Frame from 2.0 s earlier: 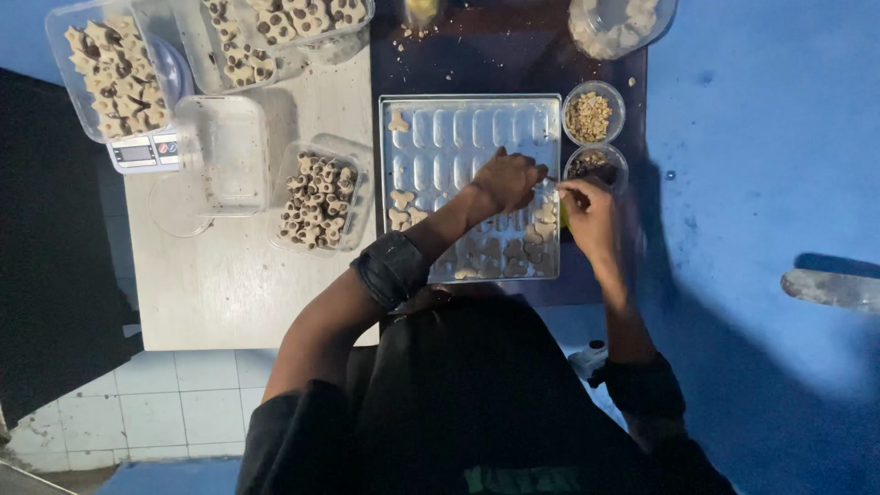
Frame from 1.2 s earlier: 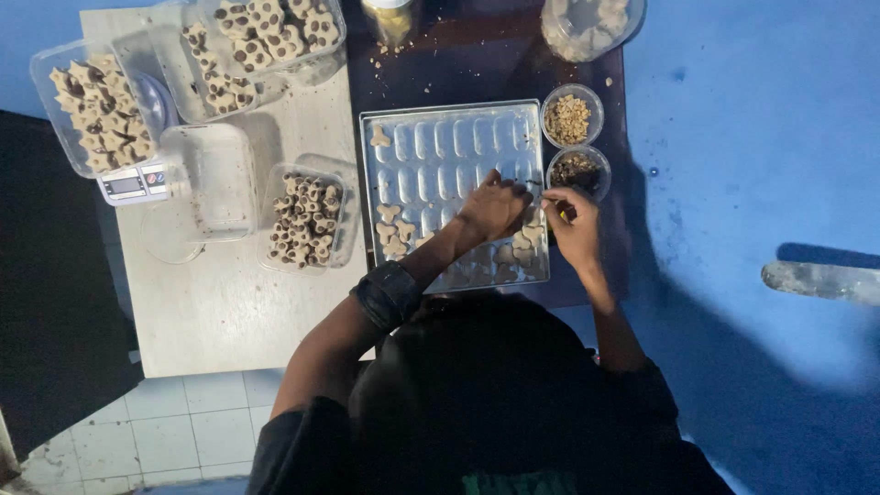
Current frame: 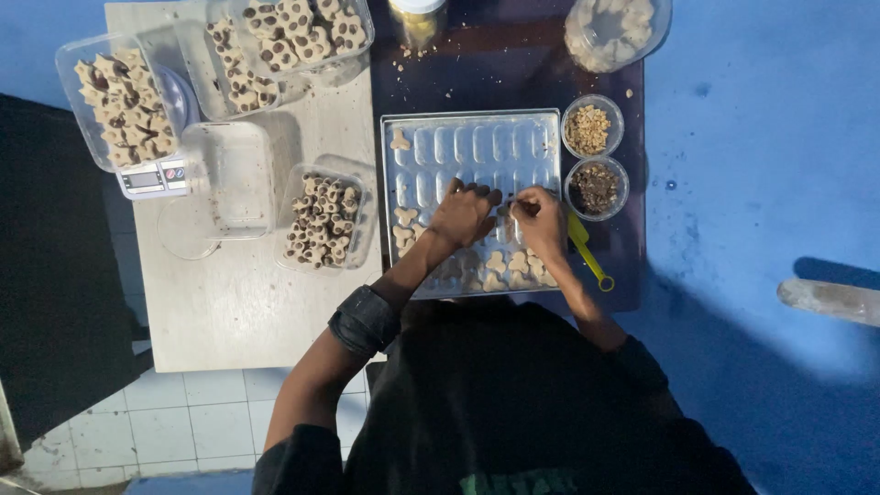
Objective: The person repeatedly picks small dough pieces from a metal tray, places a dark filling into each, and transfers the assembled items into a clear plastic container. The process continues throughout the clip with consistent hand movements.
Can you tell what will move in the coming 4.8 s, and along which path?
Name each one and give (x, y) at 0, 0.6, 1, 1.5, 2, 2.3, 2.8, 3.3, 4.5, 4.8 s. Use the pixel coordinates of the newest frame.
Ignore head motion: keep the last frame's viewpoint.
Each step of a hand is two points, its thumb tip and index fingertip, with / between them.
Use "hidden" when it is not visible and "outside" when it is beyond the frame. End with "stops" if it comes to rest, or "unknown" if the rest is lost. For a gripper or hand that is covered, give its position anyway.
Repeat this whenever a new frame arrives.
left hand: (492, 223)/(495, 199) (519, 215)/(517, 197) (522, 196)/(531, 180) (516, 200)/(520, 177) (493, 202)/(496, 184) (494, 206)/(498, 188) (493, 206)/(495, 190) (522, 199)/(527, 182) (496, 196)/(499, 178) (489, 203)/(493, 187)
right hand: (513, 205)/(518, 199) (578, 199)/(578, 191) (588, 185)/(593, 173) (585, 182)/(594, 173) (526, 214)/(528, 208) (518, 215)/(521, 211) (521, 229)/(516, 214) (619, 195)/(625, 181) (543, 208)/(544, 199) (513, 212)/(515, 205)

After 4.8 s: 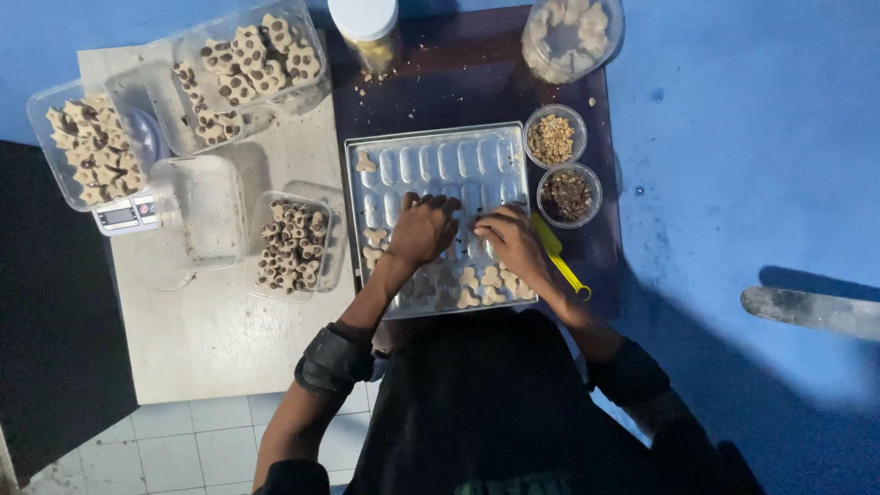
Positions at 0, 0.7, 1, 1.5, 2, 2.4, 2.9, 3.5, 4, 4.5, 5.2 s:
left hand: (454, 223)/(458, 207) (451, 226)/(452, 211) (451, 226)/(453, 210) (447, 226)/(449, 209) (449, 226)/(452, 210) (453, 222)/(456, 208) (460, 212)/(461, 196) (464, 205)/(463, 191) stops
right hand: (478, 231)/(480, 224) (473, 233)/(472, 223) (493, 218)/(481, 203) (490, 218)/(480, 211) (493, 234)/(475, 222) (495, 226)/(479, 209) (485, 238)/(490, 223) (478, 248)/(480, 222) (493, 244)/(489, 226) (486, 247)/(484, 237) (486, 243)/(486, 234)

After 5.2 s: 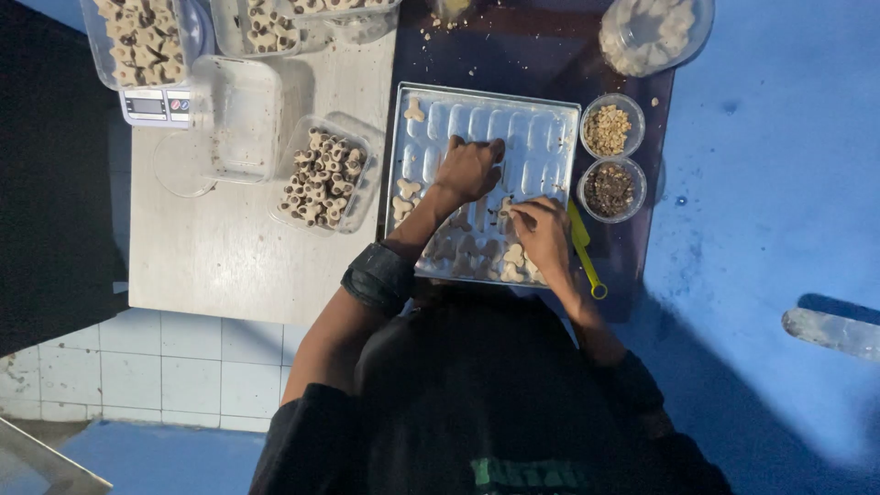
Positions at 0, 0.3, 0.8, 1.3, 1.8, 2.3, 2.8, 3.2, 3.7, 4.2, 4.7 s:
three-lobed dough piece with chocolate chips: (507, 209) (509, 207) (509, 207) (494, 182) (368, 151) hidden hidden hidden hidden hidden hidden
left hand: (495, 172)/(496, 158) (496, 173)/(496, 158) (495, 169)/(493, 157) (468, 161)/(468, 145) (334, 126)/(328, 111) (299, 133)/(294, 117) (327, 127)/(322, 110) (491, 157)/(494, 136) (422, 130)/(416, 106) (517, 185)/(520, 171) (567, 184)/(562, 173)
right hand: (512, 215)/(514, 206) (512, 213)/(515, 207) (510, 215)/(514, 204) (499, 189)/(502, 178) (380, 156)/(379, 142) (335, 156)/(337, 147) (359, 153)/(363, 138) (533, 169)/(536, 158) (495, 175)/(496, 162) (561, 183)/(566, 172) (595, 201)/(607, 179)

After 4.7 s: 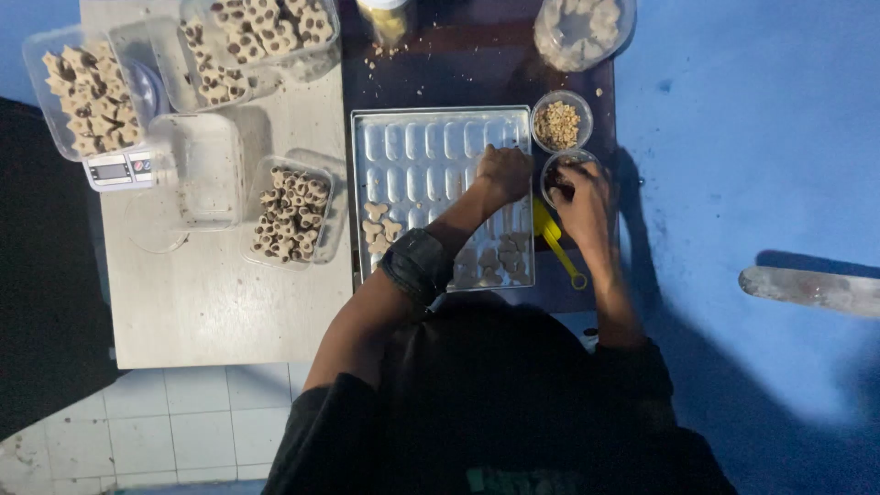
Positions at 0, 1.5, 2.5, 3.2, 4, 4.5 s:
left hand: (528, 182)/(523, 172) (527, 181)/(522, 164) (525, 184)/(525, 167) (527, 189)/(526, 167) (527, 187)/(526, 162) (502, 179)/(502, 164)
right hand: (553, 195)/(561, 172) (564, 175)/(565, 161) (559, 176)/(558, 166) (555, 180)/(559, 173) (554, 177)/(560, 172) (534, 182)/(537, 174)

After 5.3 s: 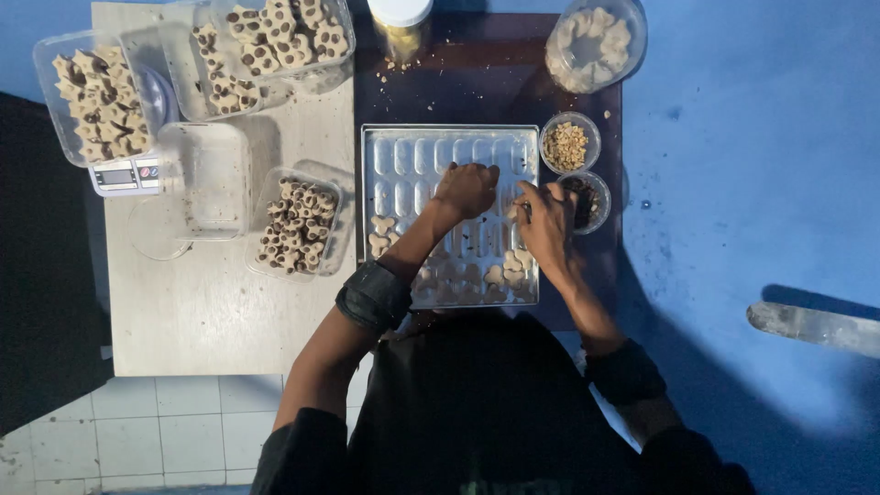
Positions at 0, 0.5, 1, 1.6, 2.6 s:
left hand: (488, 190)/(487, 183) (490, 189)/(488, 181) (495, 193)/(497, 182) (481, 201)/(481, 188) (467, 212)/(469, 198)
right hand: (520, 208)/(518, 184) (520, 208)/(520, 191) (581, 201)/(581, 188) (569, 204)/(577, 188) (557, 200)/(559, 192)

